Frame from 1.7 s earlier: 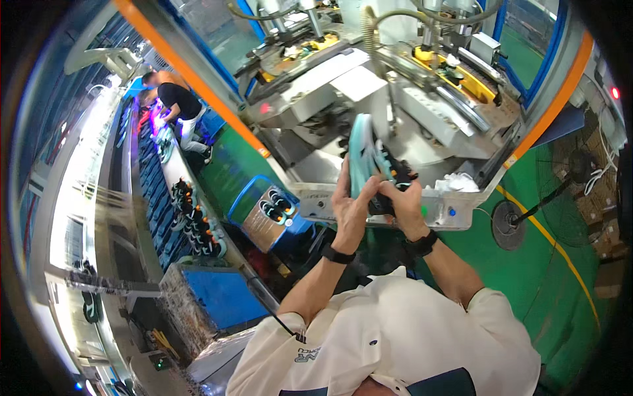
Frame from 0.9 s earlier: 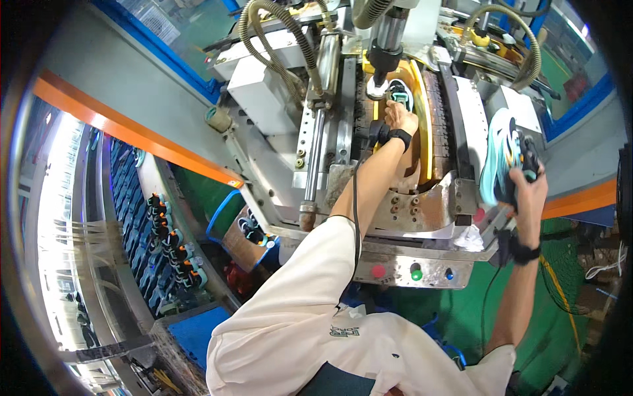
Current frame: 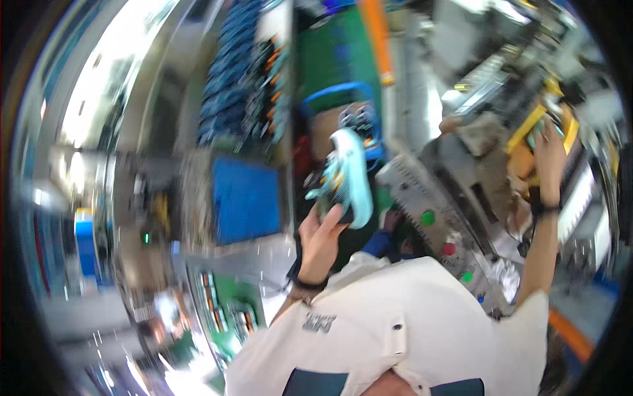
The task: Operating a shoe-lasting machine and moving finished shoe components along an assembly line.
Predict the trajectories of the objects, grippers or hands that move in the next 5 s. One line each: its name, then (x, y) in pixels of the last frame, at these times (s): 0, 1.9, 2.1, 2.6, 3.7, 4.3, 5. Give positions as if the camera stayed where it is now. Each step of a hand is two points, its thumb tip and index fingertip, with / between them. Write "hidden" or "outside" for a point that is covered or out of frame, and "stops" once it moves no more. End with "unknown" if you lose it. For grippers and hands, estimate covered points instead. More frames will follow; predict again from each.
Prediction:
black and turquoise sneaker: (343, 180) (203, 265) stops
black and turquoise sneaker: hidden (112, 225) (103, 225) (172, 268) (560, 297) (552, 144) (551, 148)
black and turquoise sneaker: hidden hidden hidden hidden (557, 138) (468, 161) (345, 222)
left hand: (336, 209)/(337, 195) (241, 259)/(244, 255) (239, 262)/(244, 253) (186, 245)/(221, 236) (553, 157)/(547, 141) (439, 176)/(439, 160) (341, 241)/(342, 231)
right hand: (540, 128)/(542, 122) (105, 222)/(101, 217) (92, 220)/(89, 213) (161, 211)/(161, 188) (559, 312)/(569, 309) (557, 135)/(566, 140) (436, 196)/(437, 191)

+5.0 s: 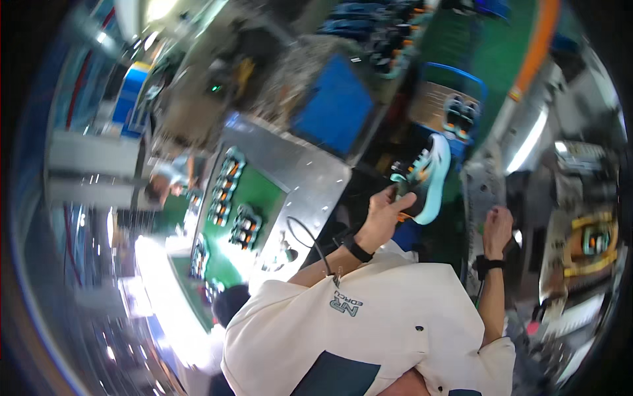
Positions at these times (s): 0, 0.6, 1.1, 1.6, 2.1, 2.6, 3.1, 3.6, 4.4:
black and turquoise sneaker: (422, 180) (289, 204) (268, 207) (257, 197) hidden hidden hidden hidden hidden
black and turquoise sneaker: hidden hidden (167, 69) (188, 86) (256, 138) (534, 297) (524, 381) (574, 344) (597, 232)
black and turquoise sneaker: hidden hidden hidden hidden hidden hidden (591, 294) (597, 256) (468, 152)
left hand: (411, 195)/(412, 187) (285, 209)/(285, 211) (271, 206)/(262, 212) (258, 197)/(249, 203) (270, 119)/(318, 136) (519, 300)/(545, 265) (577, 304)/(583, 282) (586, 258)/(586, 250) (437, 177)/(438, 163)
right hand: (494, 212)/(496, 209) (476, 92)/(478, 85) (162, 57)/(160, 50) (152, 73)/(134, 67) (294, 105)/(265, 91) (511, 298)/(537, 302) (513, 389)/(518, 395) (574, 349)/(575, 351) (573, 218)/(577, 215)

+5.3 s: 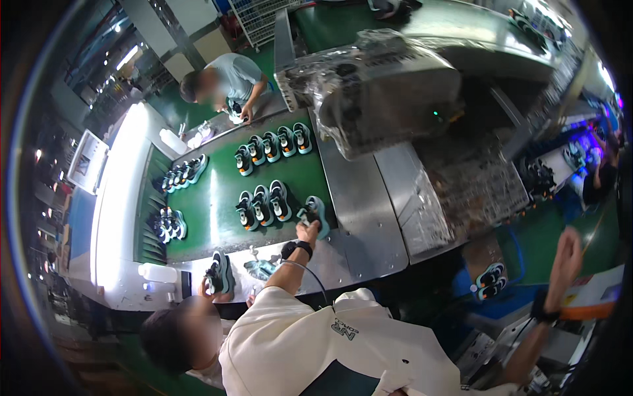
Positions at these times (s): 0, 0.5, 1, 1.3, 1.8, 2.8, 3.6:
black and turquoise sneaker: (315, 216) (292, 199) stops
black and turquoise sneaker: hidden hidden (497, 53) (539, 287) outside hidden outside
black and turquoise sneaker: hidden hidden hidden hidden hidden outside (503, 345)
left hand: (316, 223)/(310, 223) (302, 213)/(287, 208) (363, 212)/(366, 204) (503, 245)/(520, 268) outside outside (488, 344)/(490, 334)

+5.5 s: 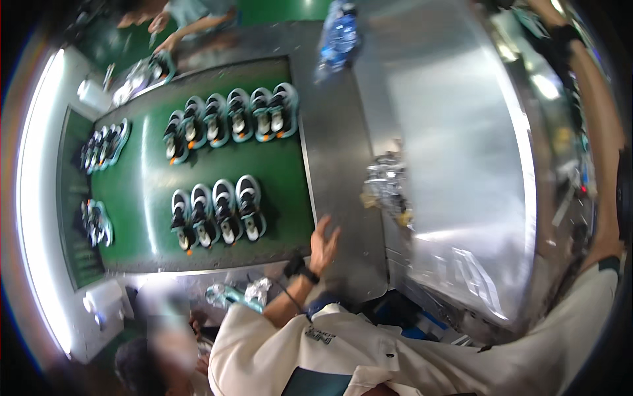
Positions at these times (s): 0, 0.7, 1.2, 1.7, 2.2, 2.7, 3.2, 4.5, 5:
black and turquoise sneaker: hidden (526, 377) outside outside outside outside outside hidden hidden
black and turquoise sneaker: hidden hidden outside outside outside (465, 378) (458, 387) (258, 204) (267, 208)
left hand: (339, 230)/(329, 218) (513, 340)/(511, 339) outside outside outside (459, 383)/(462, 374) (434, 378)/(438, 364) (270, 216)/(251, 211) (278, 218)/(253, 207)
right hand: outside (568, 351)/(576, 336) outside outside outside outside (423, 376)/(425, 375) outside unknown

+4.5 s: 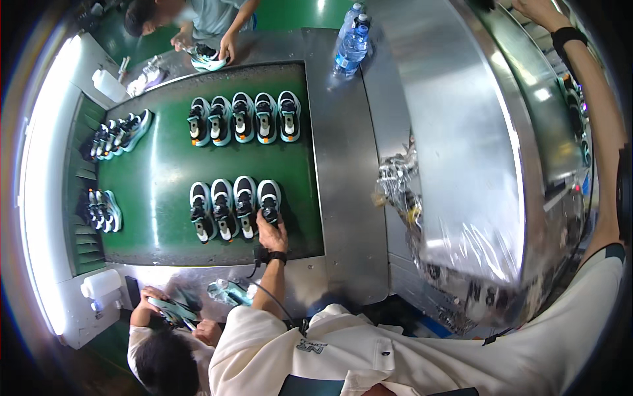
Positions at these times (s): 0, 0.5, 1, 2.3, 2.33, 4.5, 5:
black and turquoise sneaker: hidden (586, 118) (521, 370) outside outside hidden hidden
black and turquoise sneaker: hidden hidden hidden outside outside (313, 201) (305, 120)
left hand: (278, 216)/(260, 209) (286, 218)/(263, 205) (499, 372)/(513, 346) outside outside (310, 212)/(306, 207) (314, 158)/(300, 144)
right hand: outside (596, 116)/(601, 108) (520, 379)/(521, 373) outside outside (585, 136)/(592, 115) unknown

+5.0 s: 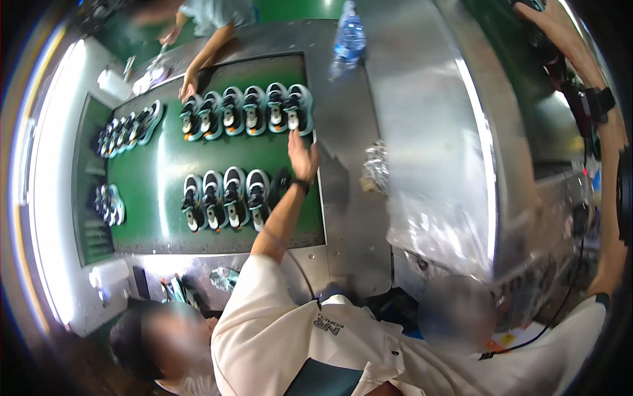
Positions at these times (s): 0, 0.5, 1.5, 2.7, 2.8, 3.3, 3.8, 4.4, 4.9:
black and turquoise sneaker: hidden (555, 327) outside outside outside outside hidden hidden hidden
black and turquoise sneaker: hidden hidden outside (470, 387) (465, 379) (394, 363) (306, 252) (278, 197) (275, 193)
left hand: (309, 147)/(294, 133) (487, 338)/(500, 304) outside (454, 383)/(455, 375) (449, 376)/(449, 366) (384, 358)/(382, 353) (298, 250)/(290, 244) (290, 210)/(268, 201) (292, 207)/(271, 202)

